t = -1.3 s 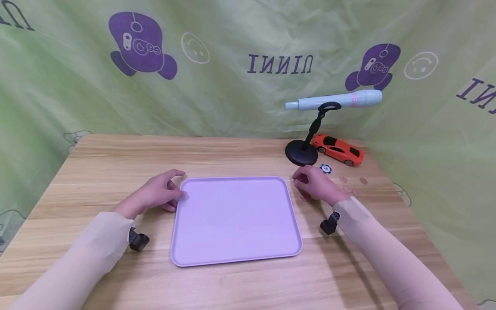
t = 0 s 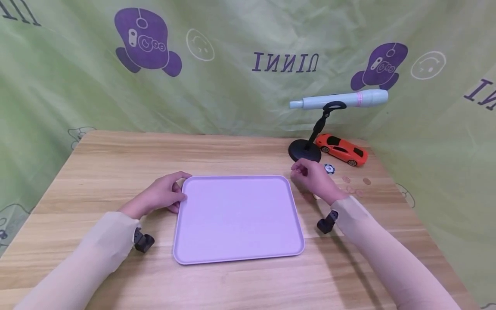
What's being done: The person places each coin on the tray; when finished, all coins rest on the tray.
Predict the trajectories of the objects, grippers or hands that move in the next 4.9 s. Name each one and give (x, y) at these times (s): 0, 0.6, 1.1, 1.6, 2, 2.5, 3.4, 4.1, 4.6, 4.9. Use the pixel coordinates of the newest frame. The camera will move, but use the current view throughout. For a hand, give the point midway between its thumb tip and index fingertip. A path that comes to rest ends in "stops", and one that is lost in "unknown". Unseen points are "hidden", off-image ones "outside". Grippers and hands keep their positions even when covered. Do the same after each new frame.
copper coin: (294, 175) (256, 176) (219, 185) (204, 187) stops
right hand: (292, 173) (255, 175) (218, 185) (201, 188) (202, 188) (202, 188) (211, 189) (286, 169) (315, 176) (316, 177)

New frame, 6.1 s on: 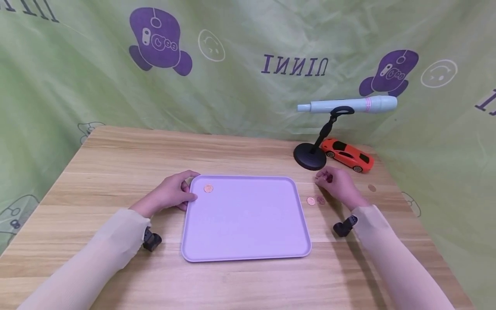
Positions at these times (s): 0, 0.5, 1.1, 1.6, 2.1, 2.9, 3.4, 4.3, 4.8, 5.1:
copper coin: (318, 181) (294, 175) (263, 182) (237, 184) (229, 186) stops
right hand: (318, 181) (293, 176) (261, 183) (235, 184) (227, 187) (226, 188) (231, 187) (301, 190) (307, 200) (307, 200)

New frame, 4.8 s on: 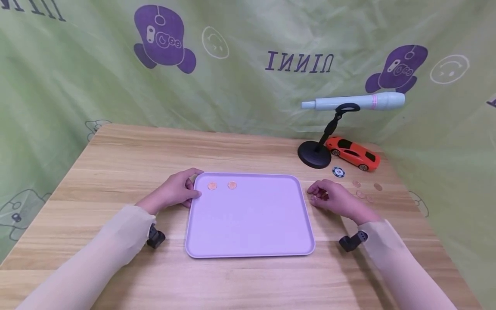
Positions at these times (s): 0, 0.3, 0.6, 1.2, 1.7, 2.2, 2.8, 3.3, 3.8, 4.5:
copper coin: (314, 199) (314, 198) (314, 199) (314, 198) (306, 187) (273, 179) (252, 183) stops
right hand: (311, 199) (311, 198) (312, 199) (314, 200) (305, 188) (272, 179) (250, 183) (250, 185) (250, 185) (287, 182)

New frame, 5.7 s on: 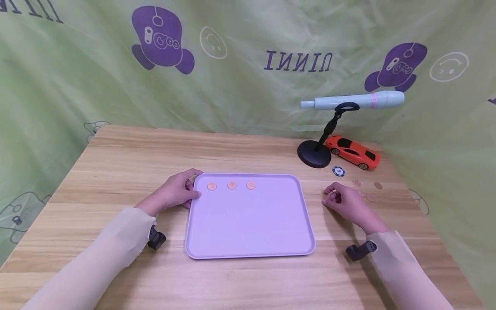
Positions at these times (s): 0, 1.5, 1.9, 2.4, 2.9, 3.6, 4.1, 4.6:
copper coin: (325, 200) (281, 183) (269, 184) stops
right hand: (325, 200) (280, 183) (269, 184) (266, 185) (266, 184) (309, 181) (330, 189) (332, 191)

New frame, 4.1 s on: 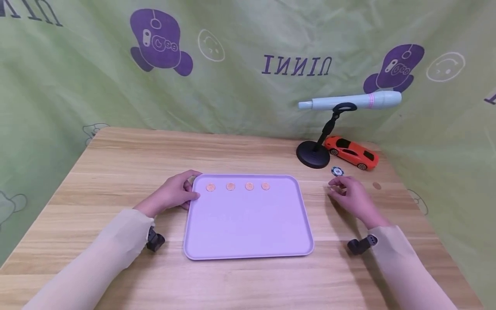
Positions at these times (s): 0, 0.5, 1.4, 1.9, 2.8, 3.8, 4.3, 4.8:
copper coin: hidden (333, 190) (331, 191) (313, 183) (280, 185) stops
right hand: (329, 190) (331, 191) (329, 192) (314, 183) (279, 186) (282, 187) (285, 185) (315, 183)

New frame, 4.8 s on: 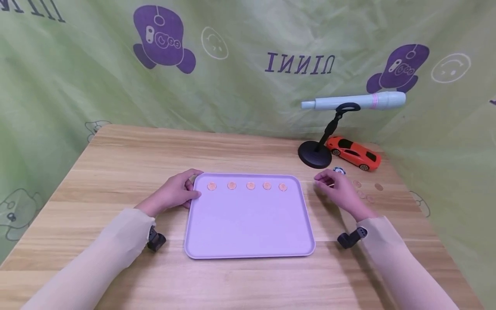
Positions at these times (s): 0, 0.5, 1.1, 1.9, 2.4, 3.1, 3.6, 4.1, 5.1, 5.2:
copper coin: hidden hidden (345, 193) (346, 194) (339, 188) (281, 184) (251, 190) (221, 199) (211, 208) (211, 208)
right hand: (317, 183) (339, 192) (344, 193) (345, 196) (337, 189) (281, 186) (249, 191) (219, 200) (209, 208) (209, 208)

